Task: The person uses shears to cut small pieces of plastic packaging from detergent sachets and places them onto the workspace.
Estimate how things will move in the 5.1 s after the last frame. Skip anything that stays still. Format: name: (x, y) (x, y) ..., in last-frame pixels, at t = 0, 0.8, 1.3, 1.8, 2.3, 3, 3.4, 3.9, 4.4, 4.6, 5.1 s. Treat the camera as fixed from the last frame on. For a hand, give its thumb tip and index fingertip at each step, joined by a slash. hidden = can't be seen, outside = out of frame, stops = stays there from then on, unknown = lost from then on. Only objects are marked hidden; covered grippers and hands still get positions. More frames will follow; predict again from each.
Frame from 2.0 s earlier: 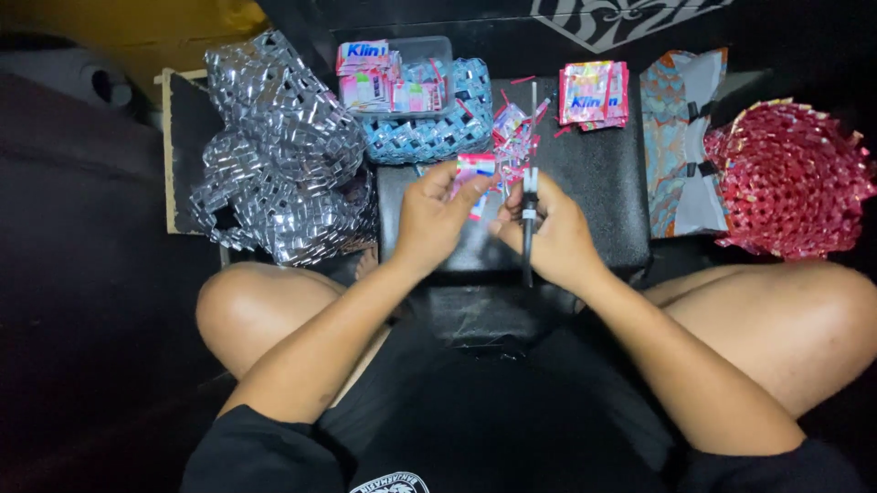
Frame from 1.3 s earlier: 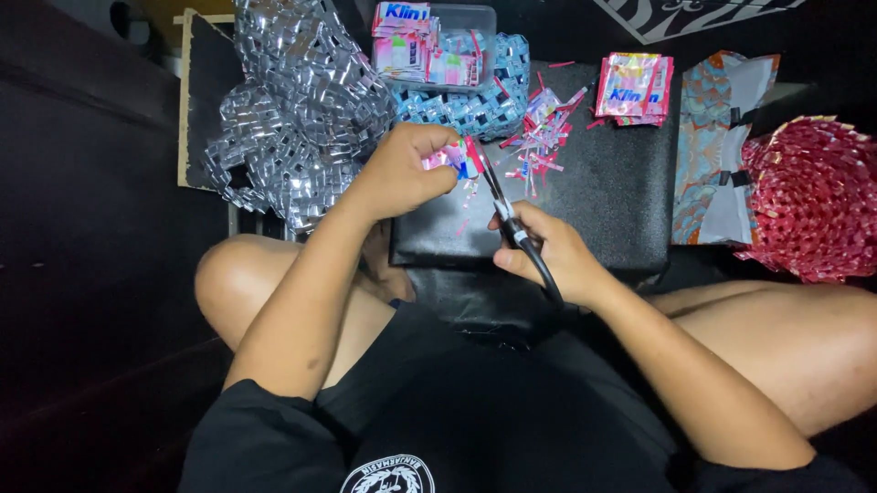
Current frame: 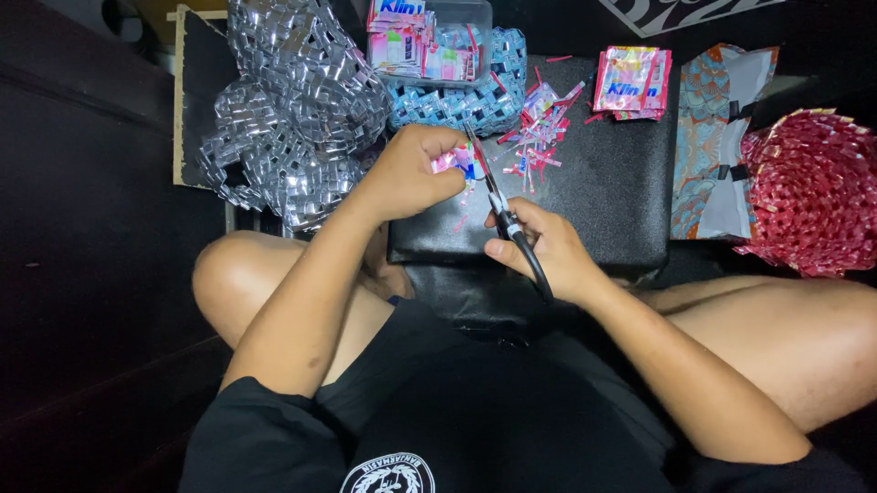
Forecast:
black-handled scissors: (500, 208) (501, 210) (544, 167) (578, 145) (640, 92) (608, 102) (647, 106) (614, 112) (613, 112) (614, 112) (646, 105)
small pink detergent sachet piece: (458, 163) (457, 160) (468, 164) (523, 165) (532, 153) (549, 185) (522, 154) (534, 165) (532, 166) (536, 168) (525, 148)
left hand: (454, 179)/(473, 167) (452, 178)/(469, 166) (461, 183)/(478, 171) (506, 195)/(519, 157) (533, 182)/(549, 149) (557, 196)/(557, 189) (523, 176)/(528, 160) (536, 188)/(517, 195) (538, 181)/(522, 189) (545, 188)/(522, 201) (534, 167)/(533, 168)
right hand: (483, 248)/(491, 230) (486, 245)/(491, 229) (513, 215)/(527, 182) (521, 200)/(547, 154) (567, 153)/(605, 99) (558, 157)/(575, 119) (565, 157)/(605, 114) (558, 166)/(585, 121) (553, 173)/(578, 121) (557, 167)/(587, 117) (564, 153)/(604, 111)

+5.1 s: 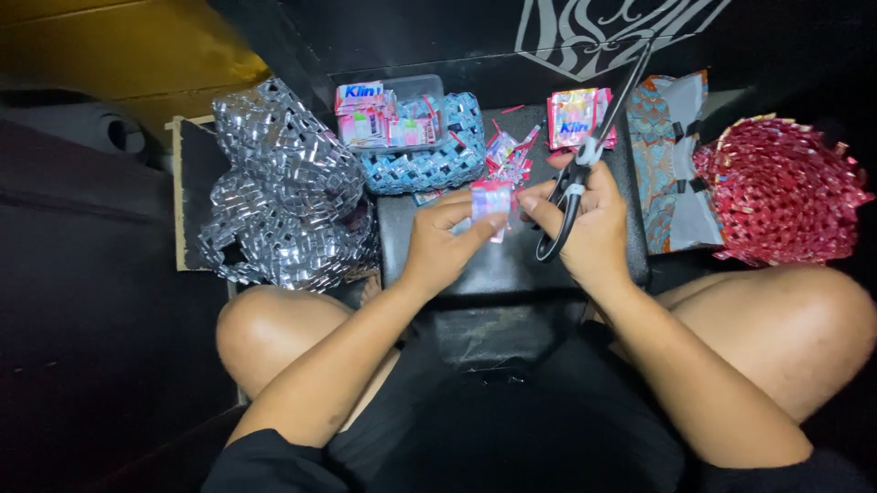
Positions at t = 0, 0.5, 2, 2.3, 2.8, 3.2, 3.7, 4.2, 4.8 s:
black-handled scissors: (588, 155) (533, 185) (471, 263) stops
small pink detergent sachet piece: (491, 203) (487, 207) (432, 214) stops
left hand: (501, 218)/(501, 219) (494, 212)/(496, 210) (438, 222)/(436, 231) (439, 224)/(435, 230) stops
right hand: (526, 203)/(554, 163) (502, 229)/(517, 190) (461, 295)/(461, 274) (462, 291)/(461, 271) stops

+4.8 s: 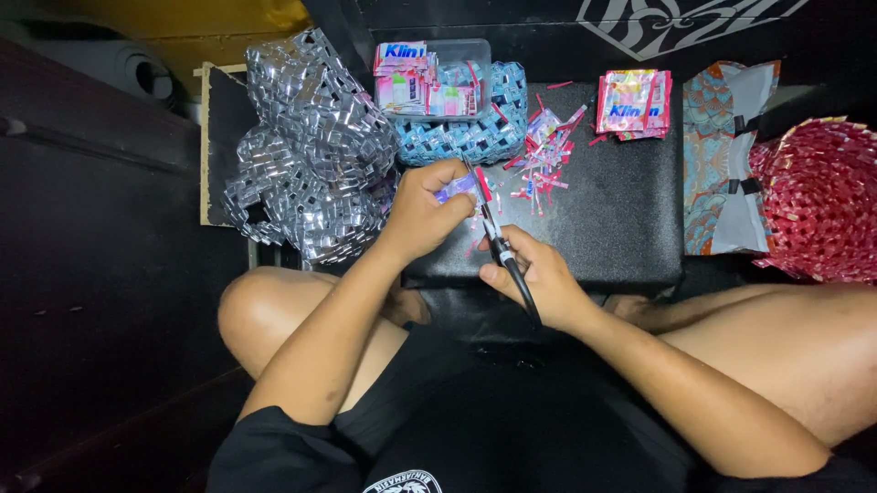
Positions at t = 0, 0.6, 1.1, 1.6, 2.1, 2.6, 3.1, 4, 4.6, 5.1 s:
black-handled scissors: (496, 238) (497, 240) (495, 242) (495, 244) (513, 215) (546, 212) (857, 29) outside (610, 142) (610, 143)
small pink detergent sachet piece: (462, 186) (462, 188) (463, 189) (462, 189) (460, 179) (465, 234) (471, 218) (474, 202) (542, 191) (545, 189)
left hand: (473, 203)/(468, 207) (473, 205)/(469, 209) (473, 206)/(469, 210) (473, 205)/(469, 211) (474, 191)/(469, 195) (449, 235)/(466, 225) (448, 228)/(470, 214) (459, 214)/(478, 201) (525, 212)/(537, 176) (517, 209)/(508, 196)
right hand: (483, 268)/(483, 250) (483, 273)/(484, 251) (482, 273)/(481, 253) (479, 272)/(483, 254) (492, 249)/(503, 230) (531, 217)/(546, 212) (839, 58)/(814, 60) outside/(854, 31) (570, 193)/(593, 152) (571, 186)/(597, 140)

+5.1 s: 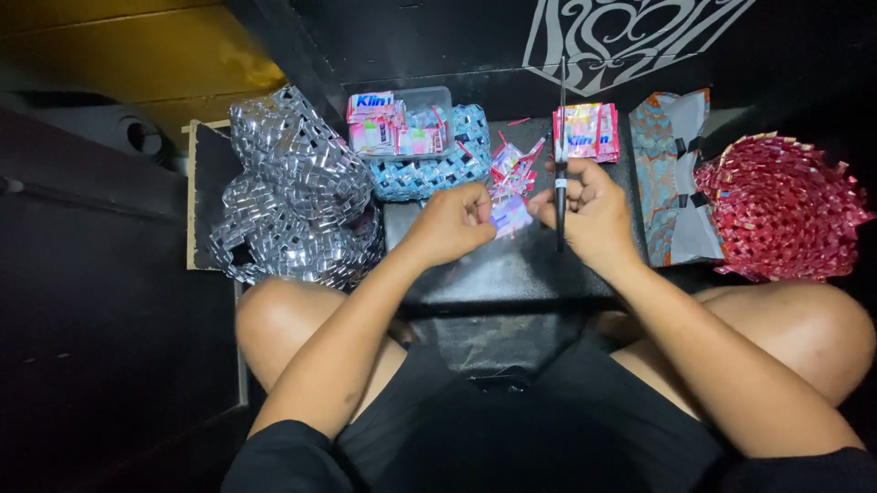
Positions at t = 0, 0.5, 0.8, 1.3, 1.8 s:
black-handled scissors: (560, 170) (793, 73) (759, 54) (733, 90) (717, 93)
small pink detergent sachet piece: (510, 215) (507, 211) (428, 147) (416, 142) (379, 137)
left hand: (488, 235)/(479, 225) (486, 219)/(490, 213) (428, 153)/(429, 144) (406, 154)/(404, 148) (384, 133)/(382, 126)
right hand: (532, 210)/(550, 169) (834, 91)/(798, 20) (723, 101)/(716, 74) (690, 144)/(696, 113) (675, 150)/(679, 117)

